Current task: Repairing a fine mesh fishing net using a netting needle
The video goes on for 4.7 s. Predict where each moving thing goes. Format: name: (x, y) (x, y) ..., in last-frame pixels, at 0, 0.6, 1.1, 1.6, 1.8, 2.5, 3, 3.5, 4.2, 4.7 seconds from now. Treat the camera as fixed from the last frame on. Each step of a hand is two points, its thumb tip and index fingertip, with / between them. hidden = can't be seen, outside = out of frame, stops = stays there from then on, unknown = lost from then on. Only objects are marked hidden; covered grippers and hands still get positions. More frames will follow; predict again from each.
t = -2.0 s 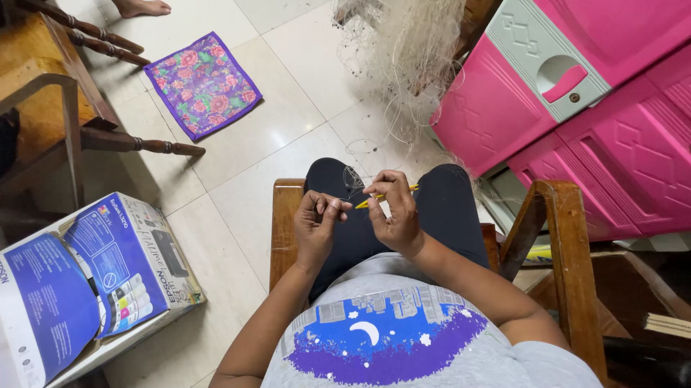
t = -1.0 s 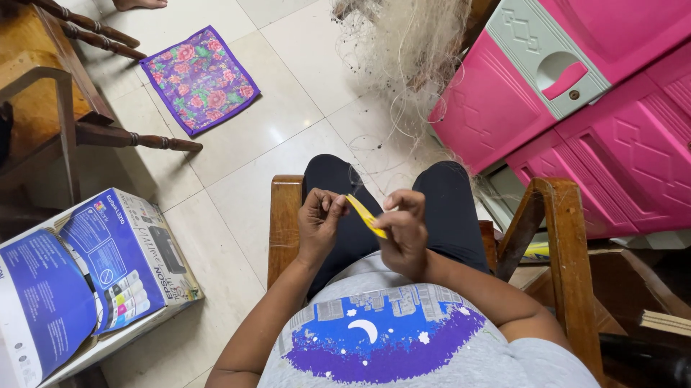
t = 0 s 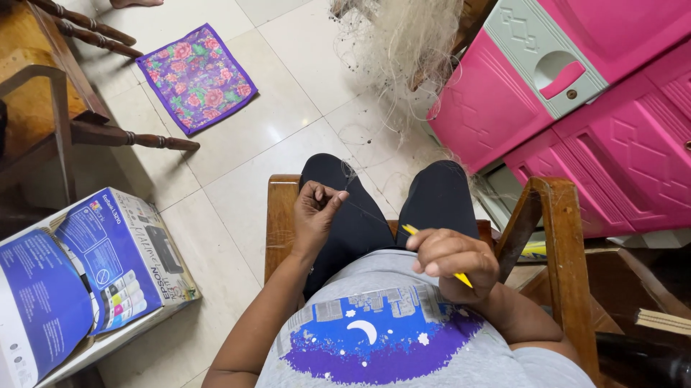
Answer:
yellow netting needle: (438, 257) (373, 243) (385, 196) (407, 213) (415, 218) (413, 215) (402, 214) (416, 197) (404, 169) (378, 160)
fine mesh fishing net: (348, 179) (346, 174) (343, 177) (358, 174) (366, 184) (391, 176) (383, 176) (386, 166) (384, 166) (374, 171)
left hand: (344, 191)/(320, 198) (334, 191)/(309, 202) (312, 203)/(310, 210) (345, 198)/(322, 196) (341, 213)/(337, 178) (313, 189)/(391, 146) (305, 183)/(382, 143) (291, 174)/(374, 139) (299, 183)/(376, 140) (301, 189)/(376, 137)
right hand: (443, 276)/(431, 277) (357, 243)/(352, 245) (358, 199)/(353, 200) (379, 216)/(372, 219) (388, 220)/(381, 224) (408, 212)/(399, 215) (395, 212)/(388, 215) (416, 201)/(402, 186) (405, 175)/(405, 167) (383, 165)/(382, 156)

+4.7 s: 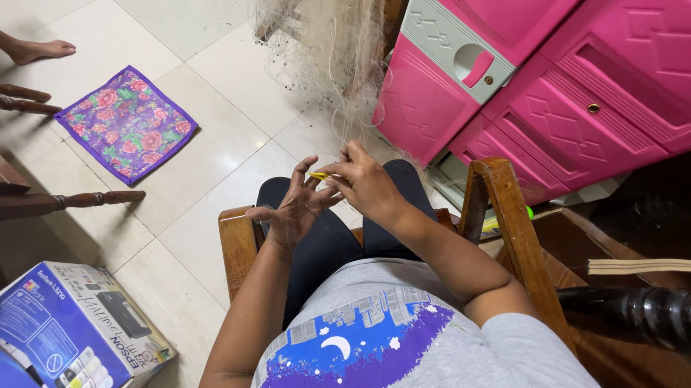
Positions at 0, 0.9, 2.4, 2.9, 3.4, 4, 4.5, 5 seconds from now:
yellow netting needle: (322, 177) (314, 168) (332, 174) (384, 141) (369, 144) (392, 151) (368, 168) (362, 165)
fine mesh fishing net: (318, 189) (304, 202) (320, 188) (324, 186) (322, 180) (331, 173) (315, 188) (313, 186)
left hand: (247, 223)/(314, 155) (257, 221)/(307, 182) (259, 230)/(308, 190) (263, 232)/(323, 171) (241, 210)/(318, 168) (238, 209)/(319, 172) (248, 217)/(325, 174) (253, 218)/(326, 177)
right hand: (328, 180)/(324, 172) (302, 172)/(300, 171) (328, 155)/(330, 153) (337, 179)/(341, 177) (324, 167)/(330, 166) (353, 167)/(360, 168) (328, 183)/(332, 184) (322, 180)/(325, 180)

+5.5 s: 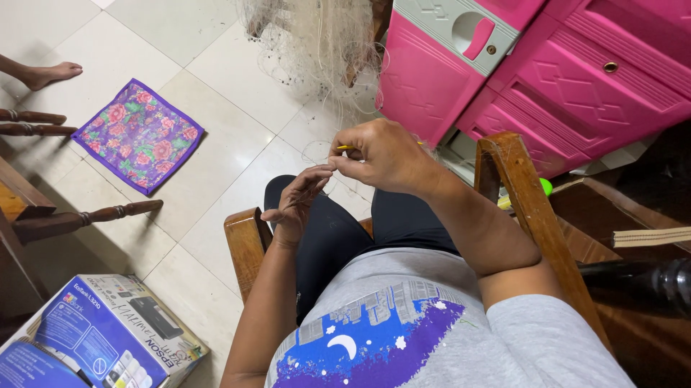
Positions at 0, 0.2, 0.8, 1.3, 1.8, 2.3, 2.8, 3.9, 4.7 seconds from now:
yellow netting needle: (349, 149) (350, 144) (355, 136) (357, 143) (343, 177) (339, 179) (381, 178) (357, 157) (341, 171)
fine mesh fishing net: (323, 165) (324, 162) (326, 160) (329, 161) (315, 191) (312, 193) (315, 190) (321, 185) (320, 193)
left hand: (253, 221)/(330, 172) (256, 222)/(330, 175) (254, 220)/(328, 177) (252, 227)/(317, 167) (239, 246)/(303, 196) (233, 256)/(300, 189) (237, 265)/(295, 188) (240, 259)/(300, 194) (252, 261)/(316, 188)
right hand: (336, 162)/(338, 164) (338, 156)/(338, 159) (343, 145)/(342, 149) (342, 154)/(345, 154) (309, 184)/(310, 181) (313, 185)/(309, 183) (345, 193)/(348, 196) (333, 166)/(329, 172) (319, 173)/(303, 181)

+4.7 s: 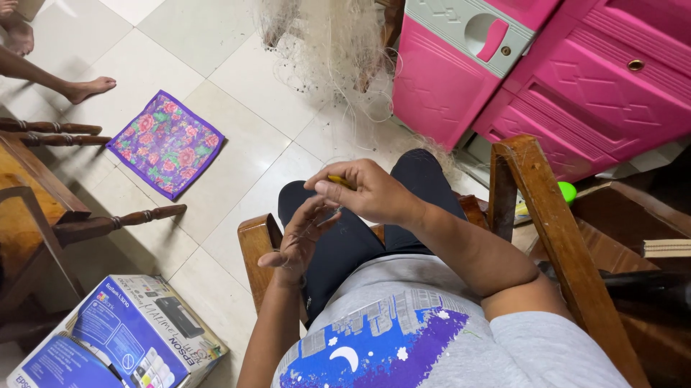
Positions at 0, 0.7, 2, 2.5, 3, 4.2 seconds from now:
yellow netting needle: (339, 180) (373, 187) (369, 187) (357, 193) (387, 167) (369, 251)
left hand: (256, 268)/(319, 196) (250, 269)/(314, 180) (250, 240)/(325, 214) (252, 235)/(333, 212) (249, 250)/(331, 194) (276, 270)/(347, 218)
right hand: (317, 182)/(302, 190) (370, 175)/(356, 172) (343, 188)/(344, 187) (334, 206)/(333, 204) (387, 170)/(374, 172) (355, 257)/(339, 255)

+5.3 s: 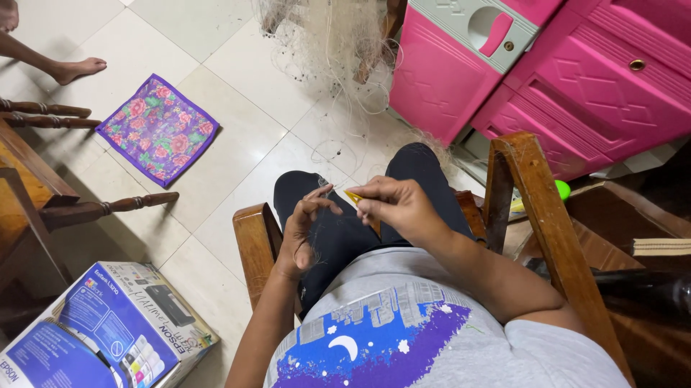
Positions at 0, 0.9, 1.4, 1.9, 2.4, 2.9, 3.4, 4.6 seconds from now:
yellow netting needle: (360, 202) (335, 201) (336, 189) (344, 182) (355, 192) (369, 165) (342, 202) (330, 191)
fine mesh fishing net: (327, 185) (323, 195) (323, 192) (324, 188) (327, 194) (322, 190) (311, 197) (294, 200)
left hand: (301, 274)/(319, 223) (268, 267)/(310, 222) (285, 270)/(318, 220) (300, 278)/(326, 205) (288, 271)/(319, 180) (245, 257)/(309, 180) (239, 245)/(304, 179) (268, 199)/(269, 203)
right hand: (358, 206)/(350, 191) (330, 201)/(331, 196) (336, 186)/(337, 183) (344, 185)/(338, 175) (344, 201)/(341, 200) (352, 174)/(347, 172) (320, 209)/(312, 201) (311, 199)/(309, 201)

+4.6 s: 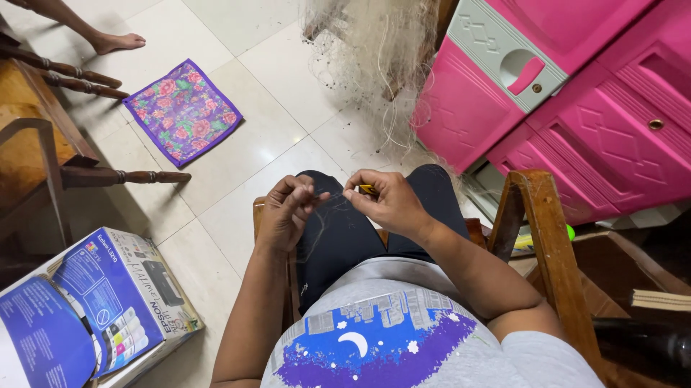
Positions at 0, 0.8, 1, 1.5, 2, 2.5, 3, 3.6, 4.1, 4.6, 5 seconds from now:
yellow netting needle: (367, 189) (315, 156) (313, 155) (317, 160) (284, 101) (258, 119) (269, 149) (276, 150) (278, 152) (260, 176) (195, 125)
fine mesh fishing net: (329, 192) (294, 176) (292, 177) (295, 176) (289, 179) (284, 180) (286, 181) (291, 180) (293, 181) (282, 180) (282, 179)
left hand: (304, 187)/(303, 192) (245, 180)/(250, 181) (244, 180)/(251, 183) (249, 179)/(255, 183) (246, 175)/(254, 177) (249, 177)/(258, 189) (242, 180)/(256, 178) (277, 183)/(276, 155) (290, 184)/(289, 190) (244, 181)/(250, 158) (239, 181)/(252, 159)
right hand: (348, 193)/(345, 194) (301, 161)/(300, 160) (302, 160)/(301, 158) (304, 164)/(303, 164) (283, 124)/(262, 137) (269, 139)/(273, 156) (279, 166)/(276, 176) (293, 176)/(276, 163) (294, 179)/(281, 167) (262, 184)/(256, 181) (184, 123)/(196, 121)

